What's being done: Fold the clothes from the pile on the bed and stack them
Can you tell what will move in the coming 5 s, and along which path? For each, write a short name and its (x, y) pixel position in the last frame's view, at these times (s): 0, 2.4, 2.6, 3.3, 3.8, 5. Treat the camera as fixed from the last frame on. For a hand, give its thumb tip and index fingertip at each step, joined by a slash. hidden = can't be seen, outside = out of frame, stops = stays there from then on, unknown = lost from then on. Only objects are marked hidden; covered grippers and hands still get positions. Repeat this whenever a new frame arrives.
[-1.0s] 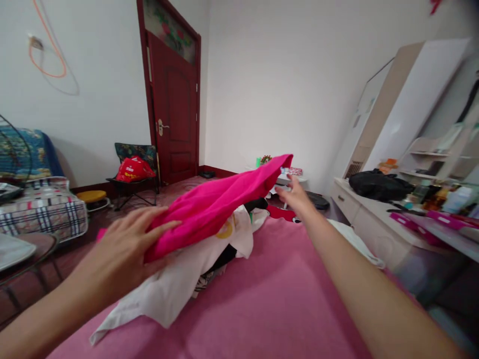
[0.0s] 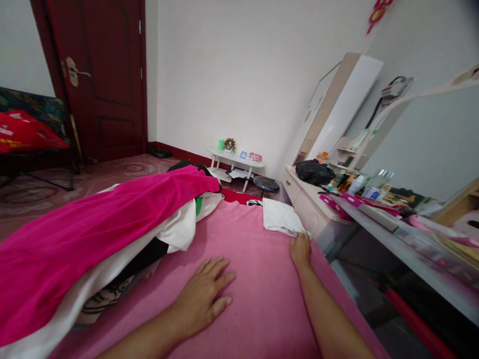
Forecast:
white long-sleeved shirt: (282, 217) hidden (234, 306) (236, 280) (236, 280) (234, 238)
left hand: (229, 301)/(237, 276) (215, 262)/(223, 257) (217, 269)/(225, 277) (216, 267)/(223, 274) (213, 267)/(222, 271) (211, 295)/(222, 286)

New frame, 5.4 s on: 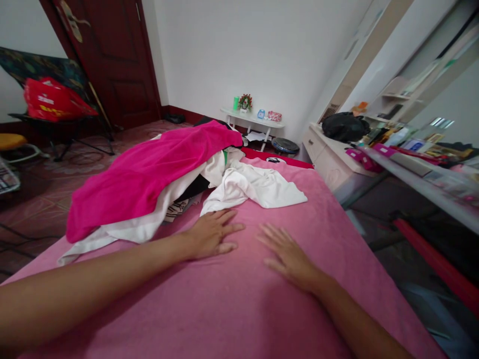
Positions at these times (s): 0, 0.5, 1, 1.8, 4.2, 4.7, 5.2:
white long-sleeved shirt: (253, 187) (253, 187) (253, 185) (261, 204) (265, 192) (257, 186) (220, 227)
left hand: (235, 246)/(244, 225) (255, 231)/(253, 214) (263, 209)/(264, 202) (279, 264)/(280, 270) (250, 214)/(253, 205) (238, 165)/(235, 162) (245, 175)/(250, 169)
right hand: (267, 263)/(257, 238) (264, 229)/(257, 213) (286, 185)/(290, 182) (312, 188)/(311, 188) (287, 183)/(293, 177) (280, 181)/(278, 178) (262, 216)/(253, 210)

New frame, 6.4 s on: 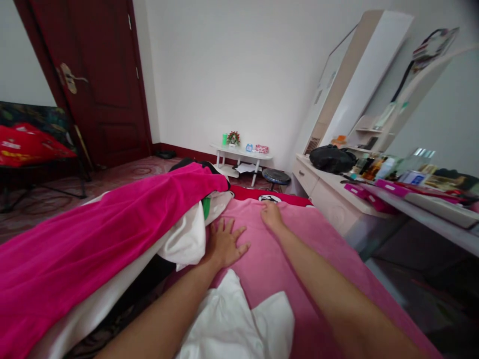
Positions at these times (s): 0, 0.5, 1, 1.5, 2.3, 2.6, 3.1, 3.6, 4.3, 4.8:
white long-sleeved shirt: (232, 327) (232, 327) (232, 327) (232, 327) (232, 327) outside outside outside outside outside
left hand: (250, 244)/(245, 227) (248, 243)/(243, 226) (249, 243)/(242, 225) (250, 243)/(243, 225) (206, 331)/(220, 288) outside/(206, 316) (175, 339)/(199, 308) (182, 357)/(205, 325) outside outside
right hand: (265, 210)/(262, 203) (231, 203)/(234, 201) (228, 210)/(228, 198) (258, 218)/(263, 210) (279, 308)/(270, 286) unknown

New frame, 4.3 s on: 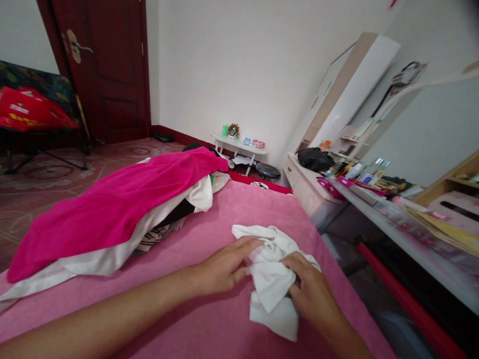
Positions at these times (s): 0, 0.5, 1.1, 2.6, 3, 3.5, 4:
white long-sleeved shirt: (273, 269) (266, 264) (242, 258) (263, 264) (265, 261) (226, 278) (200, 269)
left hand: (251, 271)/(265, 241) (227, 241)/(231, 239) (219, 252)/(222, 247) (203, 246)/(217, 250) (220, 239)/(227, 233) (209, 303)/(222, 255) (177, 205)/(178, 198)
right hand: (285, 280)/(274, 273) (334, 255)/(359, 234) (260, 268)/(253, 252) (326, 269)/(327, 261) (327, 254)/(319, 243) (269, 247)/(258, 230) (245, 245)/(239, 226)

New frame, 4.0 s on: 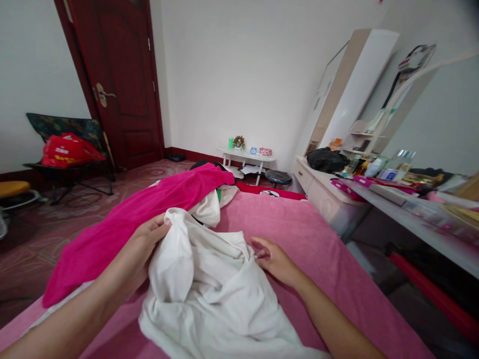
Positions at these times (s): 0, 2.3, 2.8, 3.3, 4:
white long-sleeved shirt: (213, 289) (293, 325) (343, 283) (255, 279) (252, 258)
left hand: (181, 225)/(183, 218) (301, 291)/(332, 288) (241, 197)/(243, 195) (220, 205)/(222, 194) (234, 260)/(232, 263)

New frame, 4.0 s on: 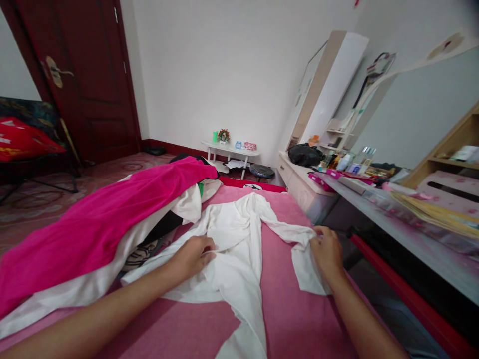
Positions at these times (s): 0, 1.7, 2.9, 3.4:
white long-sleeved shirt: (232, 249) (224, 276) (241, 235) (244, 234)
left hand: (215, 253)/(213, 256) (190, 246)/(194, 227) (221, 278)/(230, 257) (216, 279)/(222, 279)
right hand: (315, 237)/(312, 229) (274, 232)/(279, 230) (280, 242)/(274, 231) (293, 242)/(288, 236)

